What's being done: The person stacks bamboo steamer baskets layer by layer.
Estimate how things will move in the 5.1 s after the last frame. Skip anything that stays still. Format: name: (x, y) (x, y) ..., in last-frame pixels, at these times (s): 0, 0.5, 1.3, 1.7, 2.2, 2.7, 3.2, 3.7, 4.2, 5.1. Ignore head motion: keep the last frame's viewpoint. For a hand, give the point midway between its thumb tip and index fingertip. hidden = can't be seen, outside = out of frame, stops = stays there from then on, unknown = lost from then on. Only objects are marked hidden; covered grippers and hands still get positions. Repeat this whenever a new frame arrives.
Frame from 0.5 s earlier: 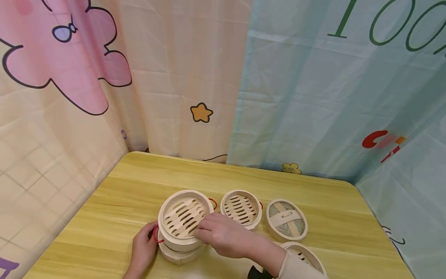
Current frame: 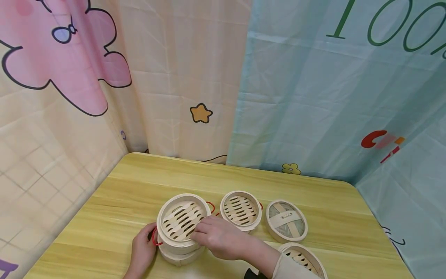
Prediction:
right hand: (195, 240) (194, 242) (192, 246) (190, 247) (187, 249) (182, 249) (180, 249) (179, 250) stops

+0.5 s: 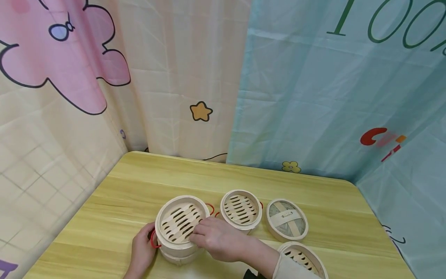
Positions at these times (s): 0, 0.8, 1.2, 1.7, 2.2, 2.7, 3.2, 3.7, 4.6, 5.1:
right hand: (194, 242) (192, 245) (190, 247) (187, 249) (182, 249) (181, 249) (180, 250) stops

